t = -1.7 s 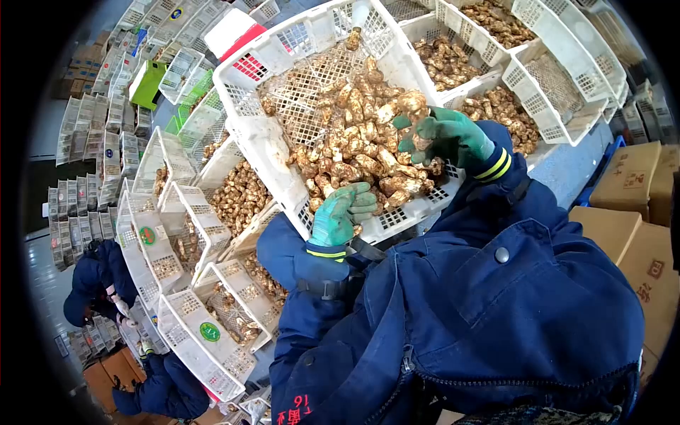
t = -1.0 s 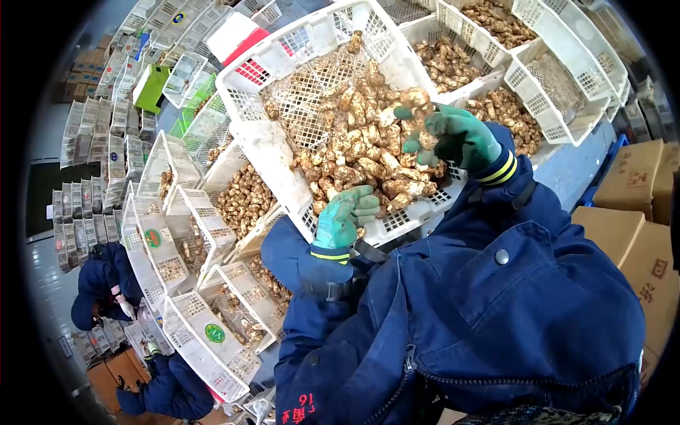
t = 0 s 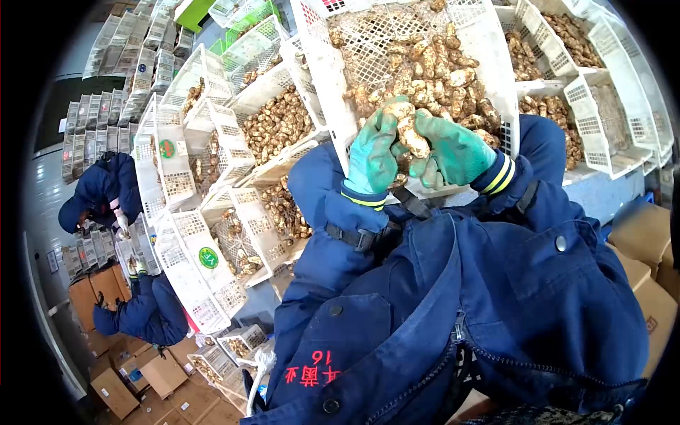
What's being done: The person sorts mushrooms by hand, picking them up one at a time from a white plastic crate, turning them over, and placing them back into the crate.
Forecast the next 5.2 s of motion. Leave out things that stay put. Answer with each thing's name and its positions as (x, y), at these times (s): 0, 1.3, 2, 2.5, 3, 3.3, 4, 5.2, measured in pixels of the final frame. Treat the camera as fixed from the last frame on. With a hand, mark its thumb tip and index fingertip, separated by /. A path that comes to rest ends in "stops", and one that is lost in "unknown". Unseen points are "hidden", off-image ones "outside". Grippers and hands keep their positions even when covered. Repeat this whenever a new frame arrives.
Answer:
large thick-stemmed mushroom: (407, 127) (403, 126) (402, 127) (389, 130) (399, 125) (404, 124) (398, 120) (389, 131)
left hand: (398, 125)/(403, 105) (384, 120)/(393, 101) (373, 119)/(388, 94) (373, 132)/(377, 88) (377, 117)/(393, 108) (360, 114)/(388, 108) (373, 118)/(395, 115) (381, 126)/(379, 114)
right hand: (429, 123)/(411, 126) (417, 132)/(419, 142) (414, 149)/(410, 113) (413, 133)/(406, 118) (415, 140)/(409, 108) (418, 144)/(421, 115) (418, 142)/(413, 113) (423, 122)/(414, 116)

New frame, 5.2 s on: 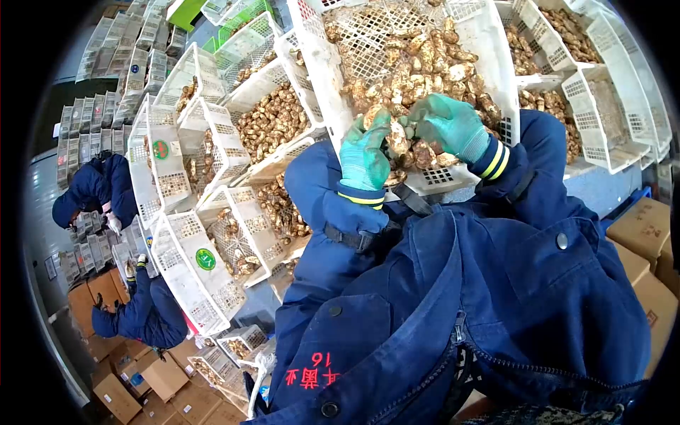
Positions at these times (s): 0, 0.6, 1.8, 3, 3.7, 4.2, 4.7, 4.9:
large thick-stemmed mushroom: (389, 127) (392, 128) (408, 122) (401, 126) (403, 130) (411, 121) (406, 125) (398, 119)
left hand: (380, 122)/(378, 110) (389, 122)/(383, 109) (380, 121)/(398, 121) (360, 117)/(399, 131) (367, 127)/(378, 122) (383, 125)/(398, 124) (391, 131)/(402, 128) (399, 134)/(406, 130)
right hand: (424, 117)/(415, 112) (422, 118)/(409, 113) (413, 110)/(399, 89) (414, 124)/(393, 103) (417, 116)/(398, 90) (419, 89)/(413, 90) (412, 116)/(399, 99) (417, 82)/(409, 73)

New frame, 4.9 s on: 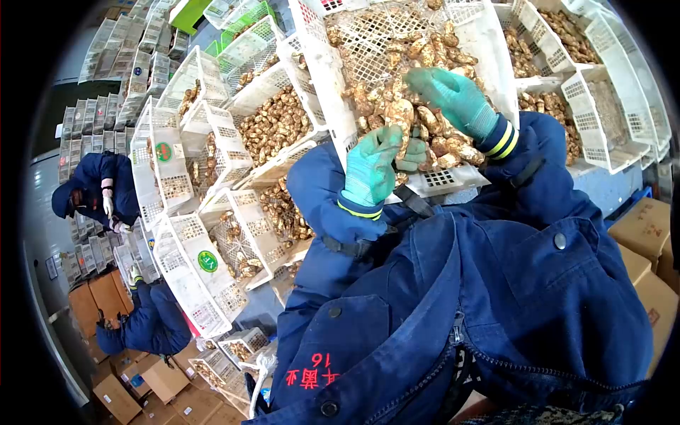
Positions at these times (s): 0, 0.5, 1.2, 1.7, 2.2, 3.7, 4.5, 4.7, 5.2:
large thick-stemmed mushroom: (399, 121) (389, 116) (392, 115) (390, 112) (385, 113) (278, 203) hidden hidden hidden
left hand: (400, 136)/(407, 132) (401, 133)/(386, 126) (407, 135)/(381, 118) (402, 136)/(393, 134) (387, 137)/(406, 116) (268, 208)/(274, 206) (225, 175)/(235, 165) (246, 183)/(264, 164) (416, 125)/(427, 113)
right hand: (418, 85)/(410, 76) (438, 115)/(402, 88) (404, 94)/(409, 72) (425, 93)/(408, 83) (450, 82)/(434, 69) (462, 81)/(469, 77) (473, 85)/(477, 79) (463, 71)/(458, 62) (437, 143)/(412, 100)

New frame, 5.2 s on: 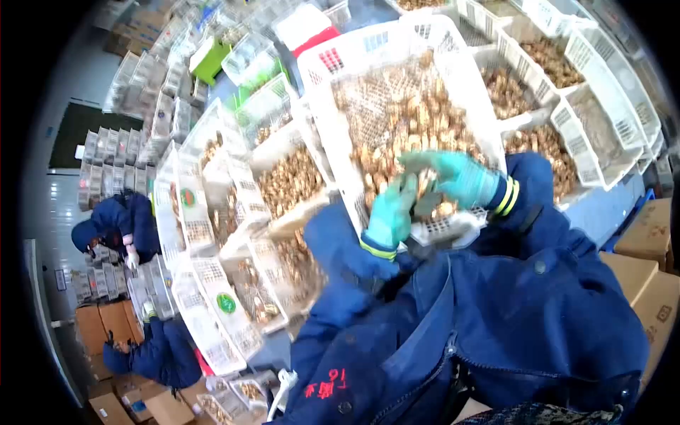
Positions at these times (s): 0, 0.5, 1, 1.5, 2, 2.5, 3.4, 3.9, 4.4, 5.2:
white plastic crate of mushrooms: (402, 127) (402, 127) (402, 127) (402, 127) (402, 127) (402, 127) (414, 163) (407, 167) (408, 169) (398, 188)
pale brown mushroom: hidden hidden hidden hidden hidden (295, 151) (333, 391) (350, 411) (350, 409) hidden
left hand: (408, 182)/(418, 170) (393, 180)/(416, 193) (333, 176)/(351, 174) (217, 206)/(241, 172) (226, 191)/(248, 151) (307, 172)/(292, 152) (340, 388)/(333, 392) (356, 408)/(352, 413) (354, 404)/(348, 410) (341, 368)/(330, 373)
right hand: (424, 196)/(402, 162) (426, 191)/(421, 189) (422, 173)/(418, 141) (370, 20)/(358, 44) (355, 54)/(335, 79) (318, 157)/(309, 152) (330, 206)/(327, 197) stops

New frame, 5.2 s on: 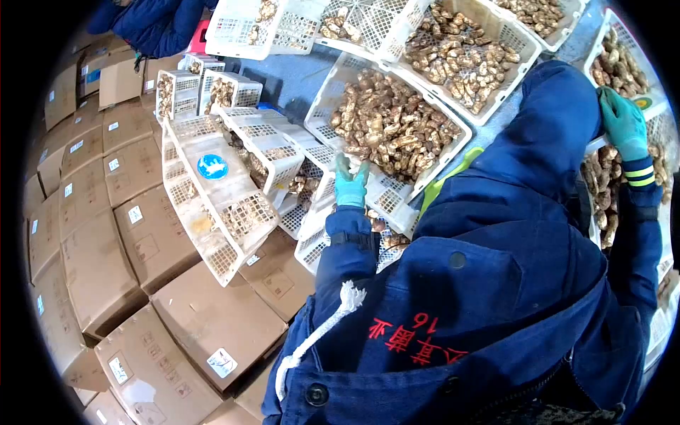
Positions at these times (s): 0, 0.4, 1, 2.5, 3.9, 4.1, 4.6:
white plastic crate of mushrooms: (631, 186) (652, 192) (664, 199) stops
slender brown-capped mushroom: hidden hidden hidden (665, 252) (652, 200) (648, 197) (654, 329)
left hand: (365, 164)/(342, 154) (387, 127)/(386, 117) (638, 225)/(635, 218) (630, 208)/(628, 212) (637, 210)/(633, 213) (624, 204)/(626, 205) (594, 243)/(595, 249)

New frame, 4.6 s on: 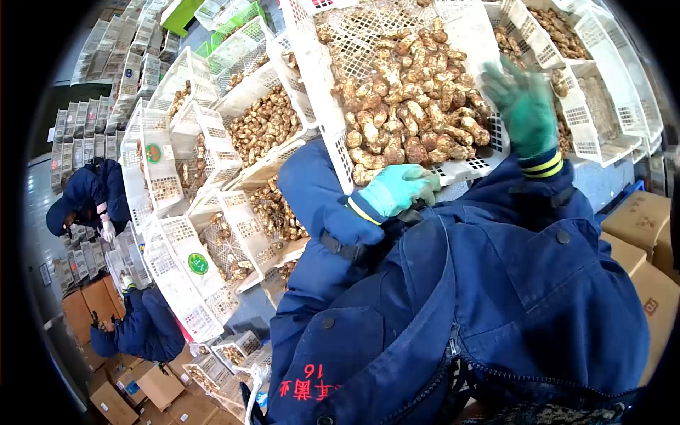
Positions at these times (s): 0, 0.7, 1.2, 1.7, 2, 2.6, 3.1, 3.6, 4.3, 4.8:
small tan mushroom: hidden (369, 114) (368, 118) (364, 128) (362, 133) (562, 81) hidden hidden hidden hidden
plump round-capped mushroom: hidden hidden hidden hidden hidden hidden (412, 84) (389, 118) (347, 101) hidden
left hand: (424, 201)/(436, 197) (407, 161)/(413, 174) (402, 156)/(412, 167) (383, 135)/(365, 107) (352, 131)/(356, 121) (353, 123)/(379, 128) (375, 134)/(394, 137) (382, 145)/(385, 153) (346, 133)/(362, 125) (344, 138)/(382, 138)
right hand: (534, 78)/(503, 61) (385, 108)/(380, 103) (384, 124)/(377, 107) (399, 124)/(384, 136) (393, 133)/(389, 116) (524, 75)/(500, 66) (411, 89)/(407, 75) (402, 118)/(380, 82) (426, 93)/(410, 81) (432, 81)/(423, 73)

